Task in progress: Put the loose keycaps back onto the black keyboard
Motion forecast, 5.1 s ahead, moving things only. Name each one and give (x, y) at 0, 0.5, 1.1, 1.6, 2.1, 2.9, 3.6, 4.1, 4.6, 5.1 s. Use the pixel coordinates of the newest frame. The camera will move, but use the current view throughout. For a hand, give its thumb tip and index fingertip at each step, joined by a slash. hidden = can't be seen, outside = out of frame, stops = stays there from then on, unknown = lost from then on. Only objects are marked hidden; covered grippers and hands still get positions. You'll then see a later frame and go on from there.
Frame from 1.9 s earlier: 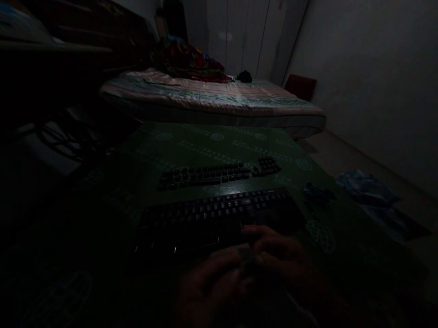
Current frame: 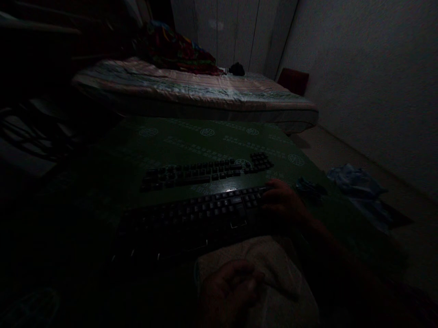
left hand: (256, 275)/(252, 272) (258, 284)/(253, 274) (251, 245)/(248, 238) (255, 234)/(252, 230) (258, 236)/(251, 232) (256, 237)/(252, 234) (261, 239)/(256, 232) (255, 241)/(260, 232) (256, 215)/(260, 204) (255, 213)/(259, 204)
right hand: (265, 206)/(262, 201) (264, 206)/(259, 201) (260, 218)/(259, 210) (259, 239)/(257, 230) (262, 243)/(260, 233) (262, 244)/(259, 233) (267, 210)/(266, 205) (261, 206)/(258, 200) stops

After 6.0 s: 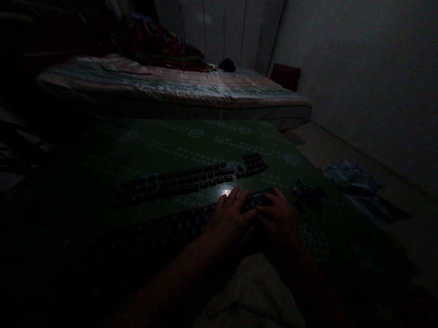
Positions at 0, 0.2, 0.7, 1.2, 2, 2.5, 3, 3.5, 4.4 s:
left hand: (251, 227)/(256, 214) (252, 227)/(256, 215) (253, 227)/(256, 214) (252, 227)/(257, 213) (252, 227)/(259, 212) (252, 225)/(257, 211) (250, 223)/(255, 210) (247, 225)/(252, 209) (248, 213)/(255, 208)

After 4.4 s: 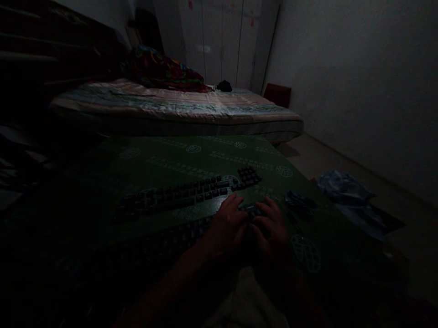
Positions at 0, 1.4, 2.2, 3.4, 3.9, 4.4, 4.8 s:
left hand: (242, 225)/(249, 221) (253, 246)/(254, 248) (229, 253)/(237, 249) (247, 244)/(251, 228) (250, 243)/(250, 226) (251, 291)/(252, 264) outside/(263, 317)
right hand: (256, 226)/(251, 225) (256, 255)/(251, 242) (252, 226)/(249, 223) (261, 224)/(255, 218) (281, 234)/(275, 228) (310, 263)/(304, 253) (310, 259)/(306, 253)

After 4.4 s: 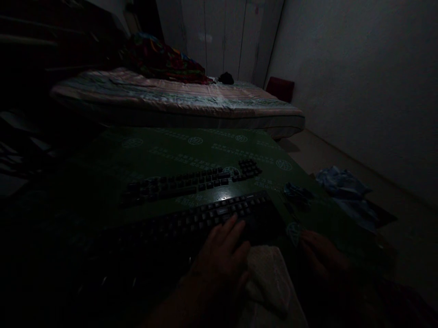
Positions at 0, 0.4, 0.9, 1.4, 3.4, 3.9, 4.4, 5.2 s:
left hand: (249, 268)/(249, 246) (253, 316)/(259, 291) outside/(258, 292) (258, 327)/(258, 292) unknown

